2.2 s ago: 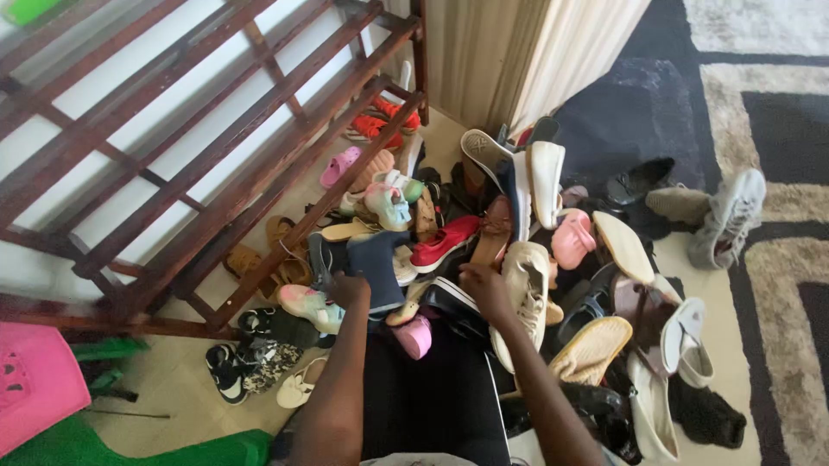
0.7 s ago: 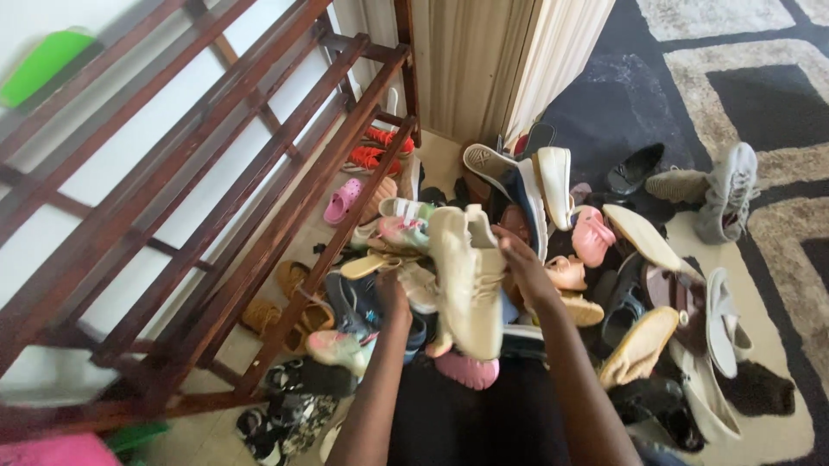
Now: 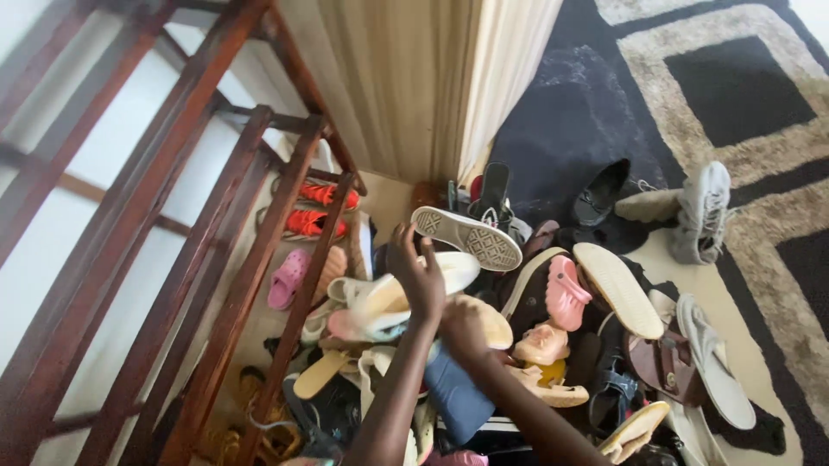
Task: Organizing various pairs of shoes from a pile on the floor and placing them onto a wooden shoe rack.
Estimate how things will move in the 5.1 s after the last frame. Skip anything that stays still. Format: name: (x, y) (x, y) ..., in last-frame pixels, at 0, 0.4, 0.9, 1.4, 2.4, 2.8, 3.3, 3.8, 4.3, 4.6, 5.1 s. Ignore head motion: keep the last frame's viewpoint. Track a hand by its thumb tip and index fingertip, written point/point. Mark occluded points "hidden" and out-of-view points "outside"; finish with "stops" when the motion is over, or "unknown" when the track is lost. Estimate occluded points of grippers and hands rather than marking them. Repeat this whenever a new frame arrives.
grey sneaker with wavy sole: hidden hidden hidden hidden (520, 183) (524, 163) (524, 163) (519, 171) (522, 170) (523, 189) (490, 247)
navy slip-on with white sole: (477, 321) (465, 315) (450, 314) (452, 312) (453, 288) (470, 314) stops
white loafer: (412, 287) (378, 222) stops
black flat sandal: (494, 190) (494, 190) (494, 190) (488, 196) (462, 252) (474, 242) (435, 253) (436, 260) (436, 261) (433, 263) (419, 261)
left hand: (424, 242)/(410, 226) (433, 272)/(421, 251) (436, 286)/(423, 264) (437, 288)/(429, 279) (441, 226)/(427, 204) (458, 254)/(441, 232) (470, 271)/(461, 247) (465, 278)/(458, 255) (465, 277)/(458, 253) (467, 275)/(460, 252) (463, 254)/(478, 265)
right hand: (448, 321)/(452, 312) (502, 224)/(508, 222) (485, 215)/(515, 197) (496, 236)/(508, 225) (529, 251)/(542, 246) (525, 268)/(540, 252) (528, 241)/(535, 221) (537, 206)/(539, 190) (528, 214)/(532, 186) (517, 225)/(520, 230) (488, 274)/(491, 271)

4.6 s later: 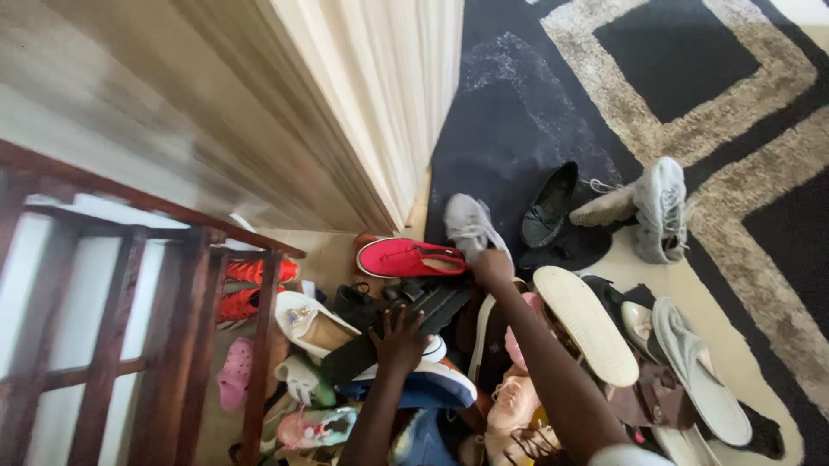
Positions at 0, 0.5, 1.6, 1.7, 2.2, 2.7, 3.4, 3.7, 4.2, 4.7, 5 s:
grey sneaker with wavy sole: (474, 232) (438, 347) outside outside outside outside outside outside outside hidden hidden
black flat sandal: (395, 331) (378, 340) hidden hidden hidden hidden hidden hidden hidden hidden hidden
left hand: (434, 338)/(422, 311) (421, 327)/(443, 325) (328, 418)/(362, 362) (336, 422)/(375, 365) outside/(337, 392) outside/(252, 407) outside outside outside unknown
right hand: (480, 259)/(484, 263) (449, 358)/(452, 350) (427, 436)/(404, 431) (435, 446)/(392, 443) outside outside outside/(358, 434) (394, 460)/outside outside outside unknown

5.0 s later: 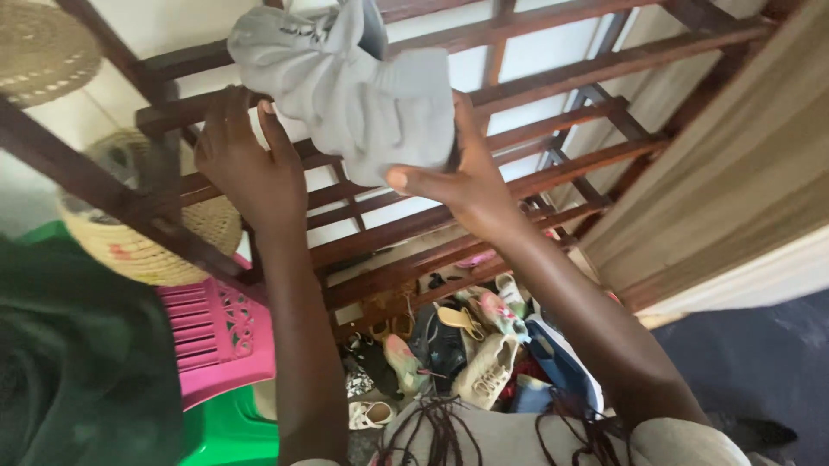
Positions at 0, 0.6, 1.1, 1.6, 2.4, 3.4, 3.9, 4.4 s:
grey sneaker with wavy sole: (352, 93) (213, 94) (211, 99) (191, 102) (174, 95) (333, 49) (340, 56) (334, 78)
left hand: (270, 100)/(266, 92) (348, 214)/(287, 209) (360, 217)/(321, 194) (361, 221)/(325, 197) (369, 221)/(338, 211) (349, 207)/(308, 185) (353, 210)/(314, 189) (469, 228)/(438, 202)
right hand: (394, 177)/(424, 86) (211, 184)/(250, 87) (176, 178)/(222, 92) (161, 186)/(215, 93) (142, 172)/(144, 59) (328, 106)/(370, 47) (334, 111)/(403, 11) (472, 234)/(474, 204)

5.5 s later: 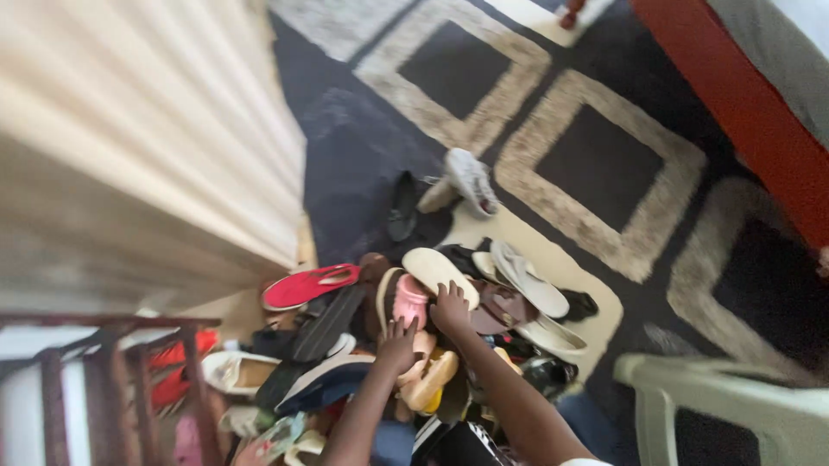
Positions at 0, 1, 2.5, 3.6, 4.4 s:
grey sneaker with wavy sole: (471, 181) (471, 181) (294, 334) (159, 411) outside
bright pink ribbon: hidden (470, 207) hidden (231, 433) (294, 323)
left hand: (424, 356)/(416, 316) (429, 349)/(421, 307) (288, 355)/(323, 319) (186, 429)/(196, 375) outside/(158, 420)
right hand: (433, 307)/(441, 283) (451, 233)/(456, 223) (330, 381)/(323, 357) (255, 437)/(268, 425) (307, 319)/(294, 322)

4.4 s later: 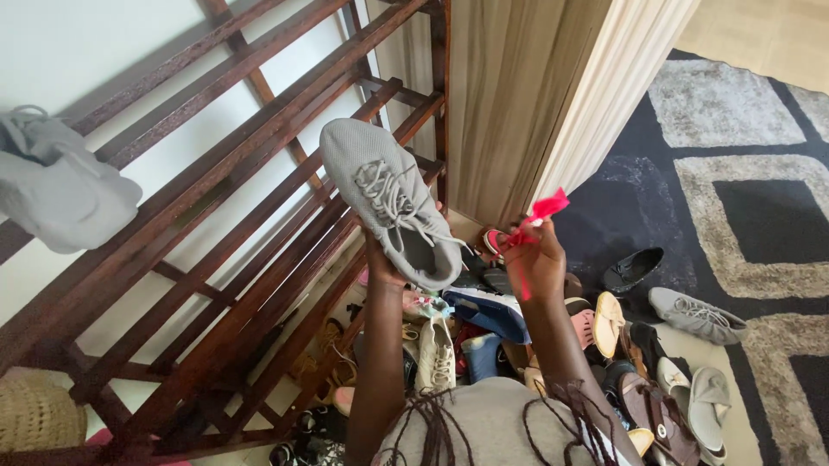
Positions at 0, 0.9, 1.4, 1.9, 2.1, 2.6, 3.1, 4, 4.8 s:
grey sneaker with wavy sole: (65, 181) (65, 181) (65, 181) (65, 181) (65, 181) (65, 181) (65, 181) (65, 181) (14, 193)
grey sneaker with wavy sole: (389, 203) (449, 198) (459, 199) (387, 209) (340, 210) (348, 213) (301, 167) (41, 141) outside
bright pink ribbon: (541, 214) (505, 226) (515, 225) (450, 240) (415, 256) (456, 235) (422, 209) (157, 125) (10, 179)
left hand: (367, 216)/(412, 196) (425, 219)/(419, 193) (423, 220)/(423, 184) (363, 213)/(392, 189) (311, 233)/(349, 198) (300, 219)/(345, 164) (247, 185)/(297, 136) (283, 254)/(266, 263) (272, 254)/(266, 274)
right hand: (547, 220)/(536, 215) (498, 232)/(475, 222) (515, 241)/(490, 227) (442, 237)/(441, 217) (410, 257)/(402, 198) (446, 243)/(430, 208) (378, 267)/(400, 169) (151, 160)/(172, 112) (57, 191)/(0, 162)

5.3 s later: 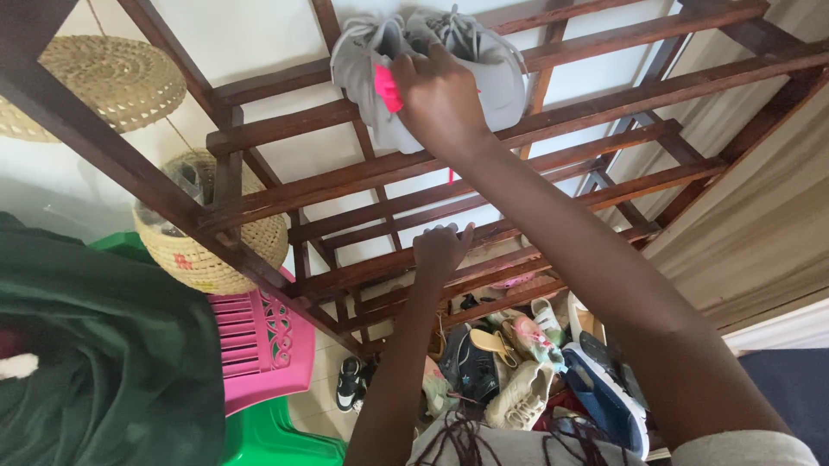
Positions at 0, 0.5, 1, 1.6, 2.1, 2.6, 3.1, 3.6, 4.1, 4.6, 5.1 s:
grey sneaker with wavy sole: (373, 84) (372, 88) (389, 96) stops
grey sneaker with wavy sole: (482, 65) (482, 65) (457, 67) (466, 72) (477, 81) stops
bright pink ribbon: (386, 88) (376, 89) (475, 63) (493, 88) (441, 225) (345, 239) (144, 209) hidden hidden hidden hidden
hanging woven basket: (210, 230) (210, 230) (210, 230) (210, 230) (210, 230) (210, 230) (210, 230) (216, 236) (207, 238) (236, 234) hidden
left hand: (473, 226)/(451, 236) (473, 227)/(452, 241) (474, 228)/(452, 242) (472, 227)/(450, 243) (436, 218)/(451, 220) (340, 260)/(326, 244) (132, 220)/(124, 215) (189, 233)/(182, 222) (200, 258)/(161, 224) (275, 268)/(216, 274) (560, 357)/(584, 342)
right hand: (406, 83)/(406, 79) (397, 85)/(400, 83) (444, 75)/(483, 45) (465, 103)/(494, 61) (429, 226)/(423, 213) (373, 258)/(377, 216) (365, 304)/(359, 258) (381, 306)/(379, 258) (399, 301)/(397, 254) (457, 298)/(460, 255) (566, 342)/(579, 320)

